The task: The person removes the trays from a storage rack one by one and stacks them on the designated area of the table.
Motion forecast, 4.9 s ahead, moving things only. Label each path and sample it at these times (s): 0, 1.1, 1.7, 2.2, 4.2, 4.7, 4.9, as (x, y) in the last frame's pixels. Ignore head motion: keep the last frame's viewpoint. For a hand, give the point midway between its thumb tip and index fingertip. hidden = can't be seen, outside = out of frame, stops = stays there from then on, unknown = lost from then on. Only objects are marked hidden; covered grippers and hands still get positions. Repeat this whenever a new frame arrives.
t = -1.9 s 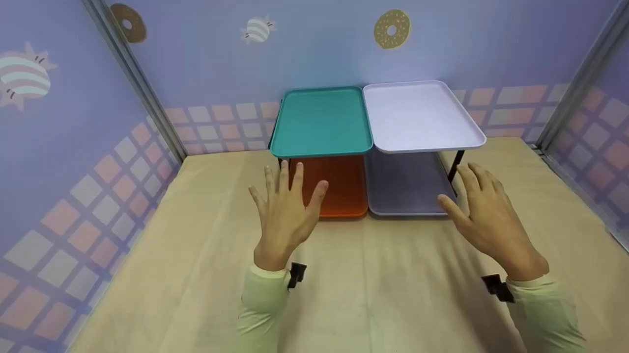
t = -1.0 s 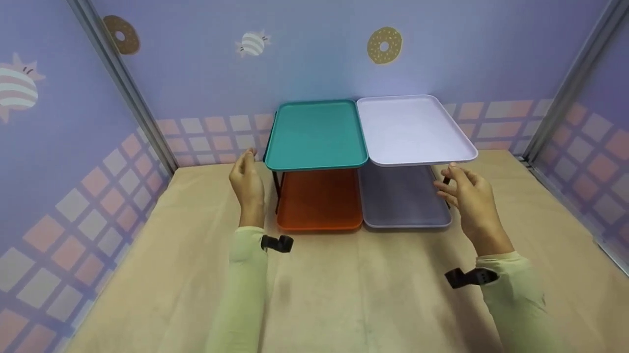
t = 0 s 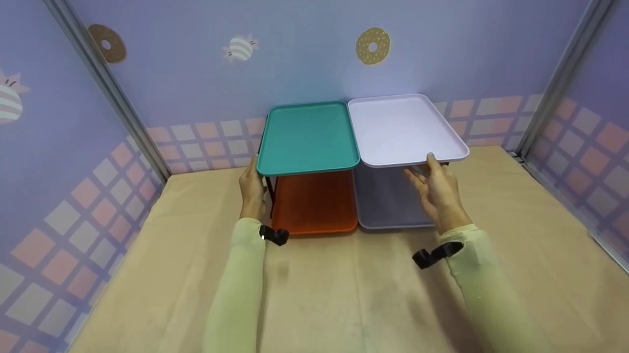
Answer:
pale lilac tray: (405, 128) (414, 133) (422, 135) (423, 141) (406, 178) (405, 192) (404, 199)
left hand: (259, 153) (256, 166) stops
right hand: (423, 150) (439, 155) (451, 157) (460, 163) (476, 189) (475, 194) (475, 197)

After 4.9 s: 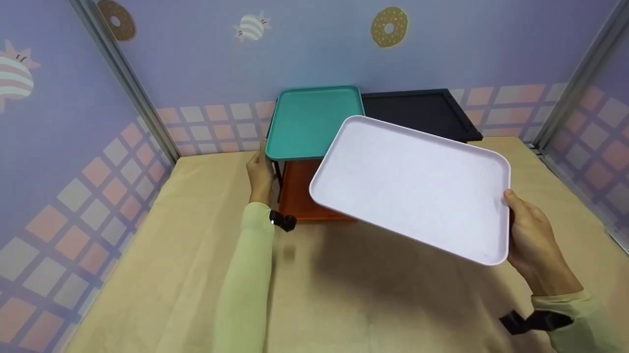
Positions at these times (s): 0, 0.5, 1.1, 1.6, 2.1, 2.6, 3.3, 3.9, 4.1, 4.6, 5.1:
pale lilac tray: (415, 187) (412, 202) (407, 214) (404, 225) (402, 233) (400, 242) (395, 252) (392, 257) (390, 259) (389, 263) (387, 266)
right hand: (490, 188) (488, 196) (481, 206) (475, 212) (471, 218) (468, 225) (461, 233) (454, 237) (452, 239) (449, 241) (446, 243)

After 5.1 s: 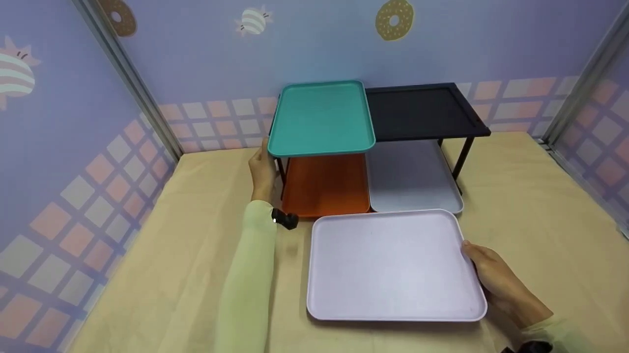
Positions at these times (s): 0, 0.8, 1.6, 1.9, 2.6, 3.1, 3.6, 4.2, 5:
teal tray: (322, 118) (322, 118) (322, 118) (322, 118) (322, 118) (322, 117) (323, 117) (335, 119) (356, 123)
right hand: (452, 241) (449, 248) (441, 232) (419, 207) (368, 159) (349, 144) (348, 142) (368, 139) (401, 143)

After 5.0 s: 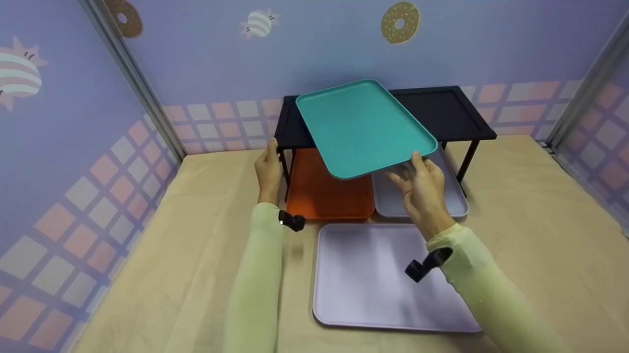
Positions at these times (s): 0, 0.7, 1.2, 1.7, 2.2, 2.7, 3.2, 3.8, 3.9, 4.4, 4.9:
teal tray: (362, 126) (384, 137) (399, 146) (407, 155) (409, 167) (410, 179) (408, 190) (408, 202) (407, 205) (405, 217) (402, 227)
right hand: (407, 146) (439, 157) (457, 166) (471, 173) (479, 179) (483, 184) (483, 191) (484, 199) (484, 200) (480, 203) (475, 210)

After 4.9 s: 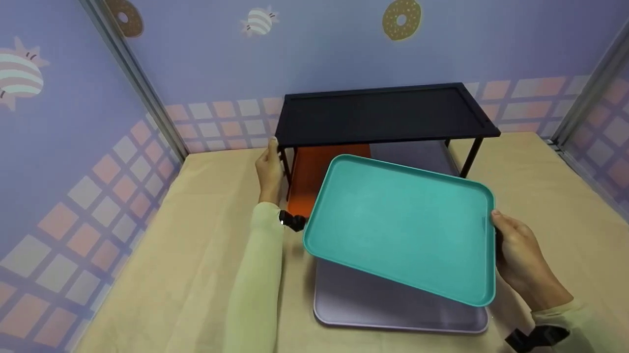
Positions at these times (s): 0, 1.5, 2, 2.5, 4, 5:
teal tray: (404, 227) (401, 250) (400, 258) (400, 264) (400, 271) (397, 273)
right hand: (477, 209) (467, 220) (463, 225) (464, 227) (463, 233) (461, 242)

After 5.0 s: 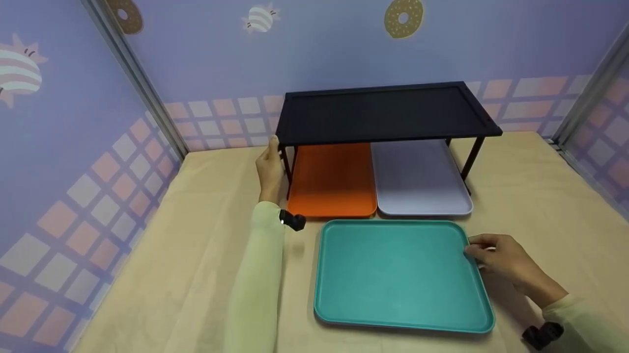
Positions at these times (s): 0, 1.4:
right hand: (462, 242) (460, 202)

